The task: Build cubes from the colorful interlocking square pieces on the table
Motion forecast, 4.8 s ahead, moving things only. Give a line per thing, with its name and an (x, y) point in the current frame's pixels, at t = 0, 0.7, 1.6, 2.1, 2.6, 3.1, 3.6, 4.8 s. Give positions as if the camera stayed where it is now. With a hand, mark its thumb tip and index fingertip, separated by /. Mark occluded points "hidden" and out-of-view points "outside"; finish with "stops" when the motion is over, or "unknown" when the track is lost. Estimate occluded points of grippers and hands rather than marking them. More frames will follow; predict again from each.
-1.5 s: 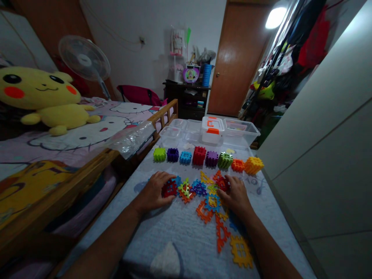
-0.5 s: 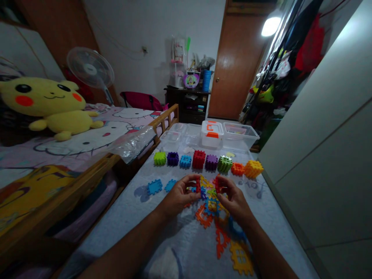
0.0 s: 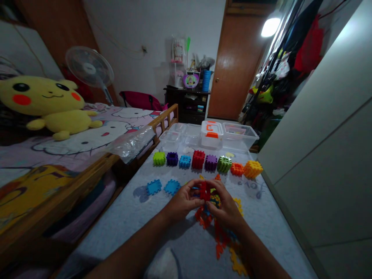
red square piece: (203, 191) (204, 193) (211, 169) (199, 154) (199, 154) (199, 155) hidden hidden
red square piece: (208, 191) (206, 194) (212, 167) (200, 151) stops
light blue square piece: (171, 187) (171, 187) (171, 187) (171, 187) (171, 187) (171, 187) (171, 187) (175, 194)
light blue square ring piece: (212, 207) (212, 207) (212, 207) (212, 207) (212, 207) (212, 207) (212, 207) (220, 192)
left hand: (207, 203)/(205, 184) (205, 199)/(205, 184) (165, 173)/(169, 166) (157, 173)/(160, 170) (157, 174)/(159, 171) (158, 175)/(160, 171) (163, 179)/(164, 175) (184, 200)/(188, 191)
right hand: (209, 202)/(205, 183) (205, 205)/(204, 184) (211, 179)/(209, 166) (199, 159)/(200, 149) (199, 161)/(199, 148) (200, 158)/(200, 145) (219, 197)/(215, 184) (205, 224)/(200, 219)

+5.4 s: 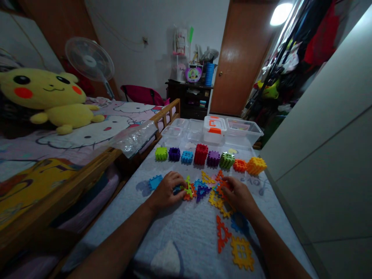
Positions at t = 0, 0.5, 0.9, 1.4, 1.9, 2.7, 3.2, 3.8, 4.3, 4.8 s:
orange square frame piece: (223, 188) (223, 192) (223, 192) (223, 192) (223, 191) (223, 189) (224, 189) (240, 162) stops
orange square window piece: (189, 192) (189, 192) (186, 192) (223, 186) (223, 188) (223, 187) (224, 186) (240, 160) stops
lime green triangle piece: (188, 188) (179, 179) stops
light blue square piece: (177, 188) (173, 182) stops
left hand: (185, 191)/(186, 189) (176, 180)/(178, 177) (171, 173)/(172, 173) (161, 169)/(162, 170) (163, 170)/(163, 171) (163, 171)/(164, 171) (163, 171)/(164, 171) (163, 171)/(164, 171) (163, 171)/(164, 171) (169, 176)/(168, 175)
right hand: (223, 186)/(221, 181) (214, 190)/(209, 186) (189, 196)/(186, 193) (225, 181)/(224, 175) (226, 188)/(226, 183) (220, 192)/(223, 183) (222, 192)/(222, 181) (240, 167)/(238, 154) (241, 167)/(237, 153) (234, 193)/(228, 184)

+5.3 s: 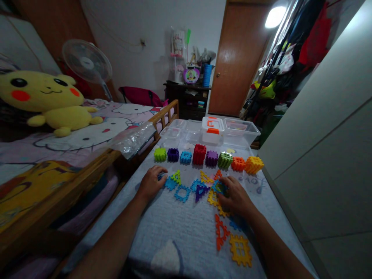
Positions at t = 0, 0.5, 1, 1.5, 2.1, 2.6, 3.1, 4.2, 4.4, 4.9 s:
solid light blue square piece: hidden (156, 184) (157, 182) (179, 189) (189, 207) (192, 208) (192, 209) (186, 155) stops
light blue square ring piece: (219, 187) (222, 181) (224, 178) (224, 181) (204, 194) hidden hidden hidden hidden hidden
dark purple triangle piece: (201, 191) (201, 191) (201, 191) (201, 191) (201, 191) (202, 192) (203, 191) (225, 178) stops
left hand: (166, 175)/(167, 174) (155, 172)/(156, 172) (158, 188)/(162, 174) (181, 194)/(182, 190) (187, 222)/(193, 196) (192, 227)/(197, 195) (191, 223)/(193, 205) (185, 164)/(188, 151) (184, 163)/(188, 152) (185, 162)/(190, 147)
right hand: (221, 193)/(218, 182) (227, 181)/(223, 184) (225, 183)/(226, 174) (223, 186)/(224, 175) (205, 203)/(204, 189) (204, 200)/(201, 189) (209, 195)/(204, 190) (231, 182)/(229, 177) stops

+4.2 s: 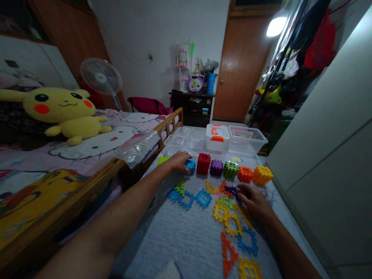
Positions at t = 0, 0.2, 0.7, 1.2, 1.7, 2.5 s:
lime green triangle piece: (180, 188) (180, 188) (180, 188) (180, 188) (182, 194) (203, 219)
left hand: (189, 173)/(192, 160) (188, 172)/(192, 161) (188, 172)/(194, 156) (174, 199)/(180, 187) (178, 193)/(185, 191) (186, 208)/(193, 196)

